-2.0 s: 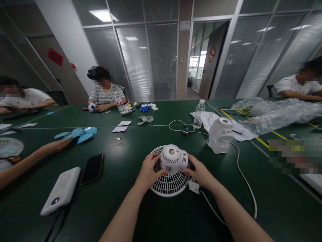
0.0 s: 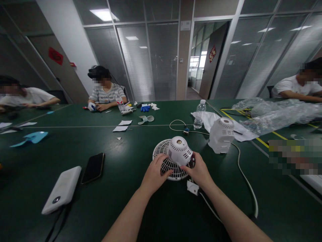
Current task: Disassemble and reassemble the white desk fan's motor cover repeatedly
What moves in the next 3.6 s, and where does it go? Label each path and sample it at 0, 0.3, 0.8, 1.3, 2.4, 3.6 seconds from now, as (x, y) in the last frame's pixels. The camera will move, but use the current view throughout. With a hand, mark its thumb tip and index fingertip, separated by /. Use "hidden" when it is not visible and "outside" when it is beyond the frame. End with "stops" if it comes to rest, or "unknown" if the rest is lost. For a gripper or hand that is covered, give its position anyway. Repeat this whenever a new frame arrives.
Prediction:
white vented motor cover: (180, 151) (174, 154) (170, 153) (170, 153) (177, 154) (176, 155)
left hand: (169, 170)/(168, 155) (169, 170)/(163, 151) (166, 167)/(161, 148) (164, 167)/(162, 150) (168, 170)/(166, 156) (165, 162)/(163, 153)
right hand: (183, 165)/(189, 153) (190, 167)/(185, 164) (187, 172)/(178, 169) (186, 169)/(179, 165) (179, 171)/(186, 150) (181, 171)/(184, 151)

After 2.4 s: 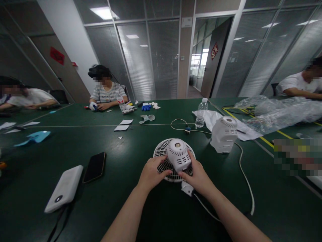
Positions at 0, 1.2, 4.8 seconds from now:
white fan grille with motor and cord: (174, 161) (171, 166) (260, 196)
left hand: (169, 170)/(167, 156) (166, 162)/(164, 153) (156, 161)/(157, 157)

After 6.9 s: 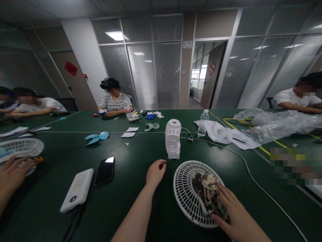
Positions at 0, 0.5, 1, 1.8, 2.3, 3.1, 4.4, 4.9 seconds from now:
white fan grille with motor and cord: (201, 192) (179, 178) (178, 173) (179, 172) (179, 173) (178, 174) stops
white vented motor cover: (173, 129) (173, 129) (173, 129) (172, 125) (182, 127) (184, 155) (179, 161) (180, 164)
left hand: (165, 164)/(166, 162) (157, 159)/(158, 157) (162, 160)/(162, 156) (161, 160)/(163, 156) (161, 160)/(163, 156) (174, 169)/(170, 153) (180, 178)/(169, 153) (180, 179)/(170, 154)
right hand: (215, 210)/(212, 188) (182, 190)/(189, 170) (184, 181)/(185, 163) (173, 130)/(177, 118) (188, 130)/(194, 121) (191, 161)/(195, 150) (186, 171)/(189, 153) (183, 179)/(189, 156)

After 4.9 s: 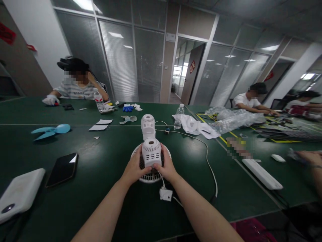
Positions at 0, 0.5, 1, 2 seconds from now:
left hand: (152, 166)/(143, 144) (151, 169)/(142, 146) (152, 171)/(142, 146) (151, 175)/(143, 147)

